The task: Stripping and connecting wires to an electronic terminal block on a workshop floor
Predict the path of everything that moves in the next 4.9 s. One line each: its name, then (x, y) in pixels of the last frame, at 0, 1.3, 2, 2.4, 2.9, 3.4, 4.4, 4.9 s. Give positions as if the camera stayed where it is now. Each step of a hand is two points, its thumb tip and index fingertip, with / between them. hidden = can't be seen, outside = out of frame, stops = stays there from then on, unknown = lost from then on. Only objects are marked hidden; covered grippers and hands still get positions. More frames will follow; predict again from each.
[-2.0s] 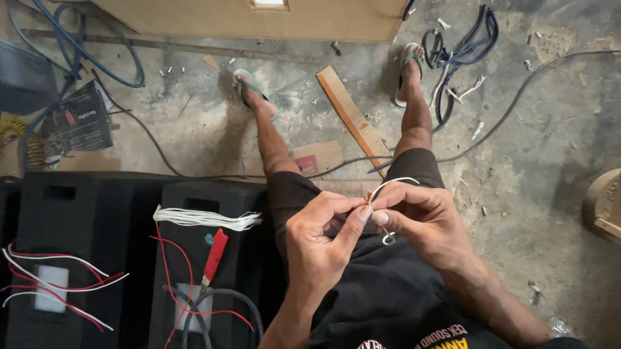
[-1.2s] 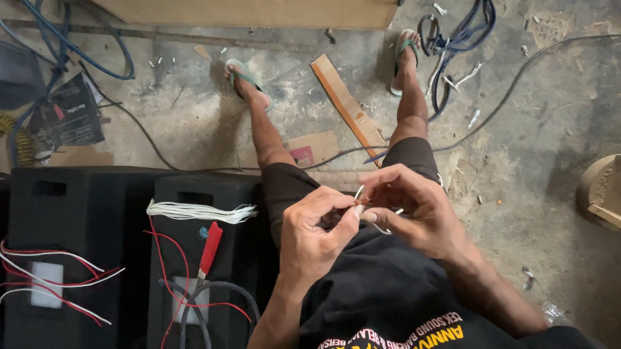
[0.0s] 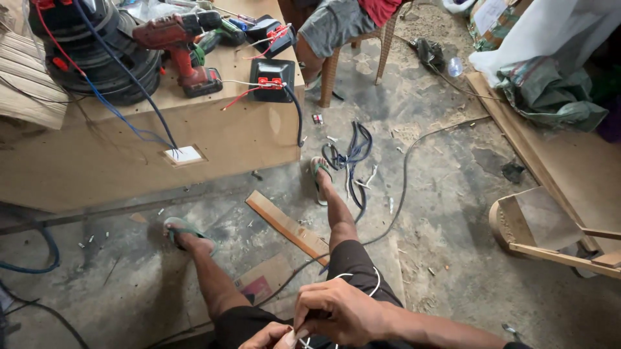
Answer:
pair of short white wires: (335, 305) (294, 328) (300, 304) (300, 305) (301, 305) (286, 289) (295, 302) (294, 305)
left hand: (202, 253)/(224, 253) (307, 331)/(310, 328) (309, 331)/(315, 329) (309, 334)/(315, 336) (312, 336)/(316, 339) (314, 309)/(307, 309) (307, 325)/(307, 316) (307, 334)/(310, 328)
right hand: (304, 335)/(305, 327) (299, 322)/(302, 329) (311, 315)/(313, 315) (311, 324)/(312, 316) (309, 330)/(312, 325) (314, 302)/(318, 299) (322, 301)/(304, 309) (308, 311)/(305, 319)

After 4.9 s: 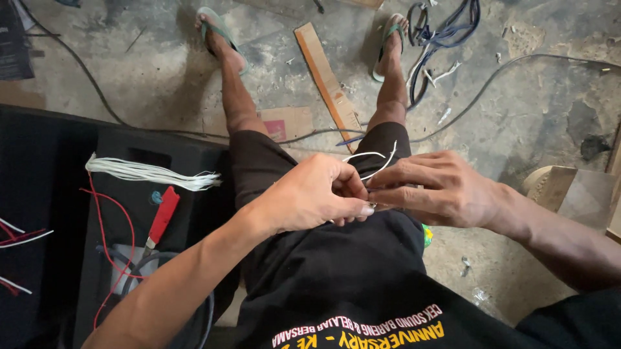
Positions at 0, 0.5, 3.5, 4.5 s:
pair of short white wires: (363, 178) (360, 186) (343, 58) (295, 285)
left hand: (362, 211)/(364, 207) (367, 216)/(367, 211) (310, 42)/(312, 41) (333, 261)/(338, 266)

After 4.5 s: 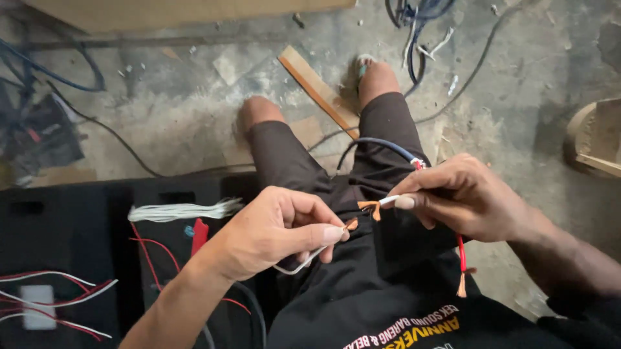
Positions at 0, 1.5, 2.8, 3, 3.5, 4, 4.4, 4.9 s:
pair of short white wires: (301, 264) (312, 237) (318, 240) (318, 243) (327, 249) (326, 251) (328, 250) (329, 256)
black terminal block with red clips and leads: (415, 211) (409, 194) (412, 196) (411, 196) (412, 191) stops
left hand: (332, 234)/(340, 238) (349, 209)/(355, 215) (354, 212)/(358, 212) (354, 212)/(354, 215) (355, 216)/(356, 217) (359, 215)/(361, 219) (361, 216)/(363, 221) (363, 223)/(365, 228)
right hand: (404, 204)/(393, 210) (404, 204)/(383, 197) (395, 209)/(387, 205) (399, 209)/(386, 207) (398, 197)/(388, 188) (418, 214)/(373, 206) (393, 226)/(373, 214) (405, 231)/(378, 212)

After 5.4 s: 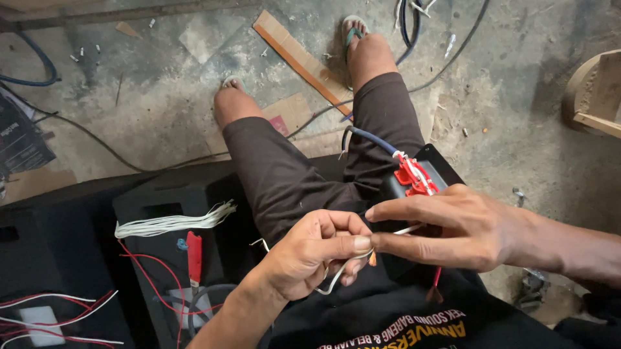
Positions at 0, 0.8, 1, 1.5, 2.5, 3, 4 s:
pair of short white wires: (328, 283) (325, 271) (324, 271) (323, 282) (302, 252) (330, 277) (333, 278)
left hand: (363, 244)/(366, 249) (368, 241)/(367, 242) (367, 240)/(366, 241) (366, 238)/(368, 240) (377, 237)/(377, 235) (366, 231)/(366, 232) (368, 240)/(365, 240)
right hand: (402, 248)/(381, 239) (389, 238)/(382, 231) (389, 235)/(381, 231) (386, 236)/(380, 230) (405, 229)/(402, 227) (411, 240)/(388, 225) (393, 239)/(379, 227)

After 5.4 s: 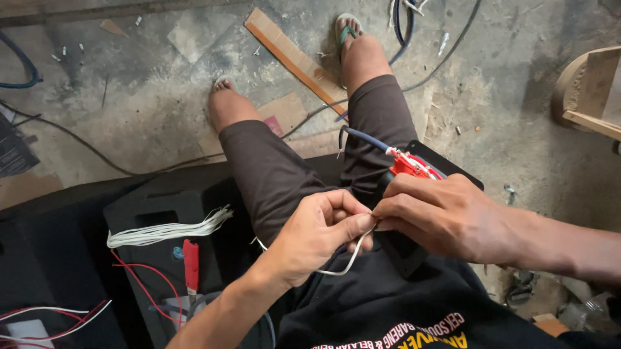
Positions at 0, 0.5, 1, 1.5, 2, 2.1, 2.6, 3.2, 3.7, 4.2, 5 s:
pair of short white wires: (330, 271) (327, 263) (283, 229) (298, 217) (305, 208) (305, 208) (303, 209) (305, 207) (311, 199) (320, 188) (314, 195)
left hand: (368, 221)/(368, 224) (369, 230)/(370, 230) (381, 212)/(375, 208) (385, 205)/(382, 198) (397, 201)/(392, 183) (394, 197)/(393, 184) (385, 182)/(387, 179) (386, 182)/(384, 177) (389, 179)/(388, 175) (398, 187)/(385, 171) (393, 187)/(383, 166)
right hand: (386, 223)/(380, 215) (392, 226)/(392, 218) (398, 215)/(402, 216) (404, 209)/(406, 209) (404, 195)/(407, 200) (403, 193)/(406, 197) (407, 189)/(399, 186) (399, 185)/(405, 187) (400, 168)/(402, 183) (396, 166)/(401, 184) (397, 163)/(398, 182)

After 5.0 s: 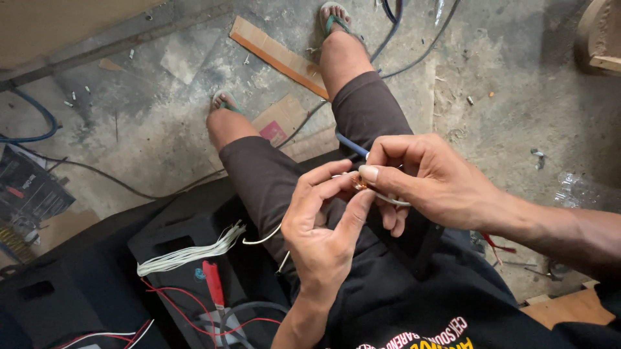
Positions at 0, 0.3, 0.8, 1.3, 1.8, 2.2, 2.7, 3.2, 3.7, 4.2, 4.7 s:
pair of short white wires: (289, 218) (293, 216) (310, 191) (313, 185) (313, 195) (316, 205) (296, 215) (288, 196) (289, 185) (271, 203) (262, 206)
black terminal block with red clips and leads: (402, 209) (405, 210) (412, 206) (409, 198) (410, 201) (408, 195) (413, 189) (418, 188) (406, 194) (384, 185) (370, 187)
left hand: (369, 198)/(356, 178) (364, 193)/(360, 180) (372, 205)/(376, 203) (371, 205)/(359, 189) (385, 225)/(384, 215) (342, 206)/(350, 197) (355, 226)/(354, 228) (369, 229)/(366, 219) (361, 213)/(354, 208) (346, 205)/(375, 224) (351, 213)/(367, 220)
right hand: (369, 174)/(375, 191) (371, 172)/(378, 189) (372, 183)/(381, 200) (369, 186)/(378, 201) (367, 180)/(373, 201) (370, 200)/(377, 213) (369, 215)/(375, 226) (371, 215)/(388, 229) (366, 203)/(381, 214) (378, 199)/(383, 207) (368, 209)/(369, 215)

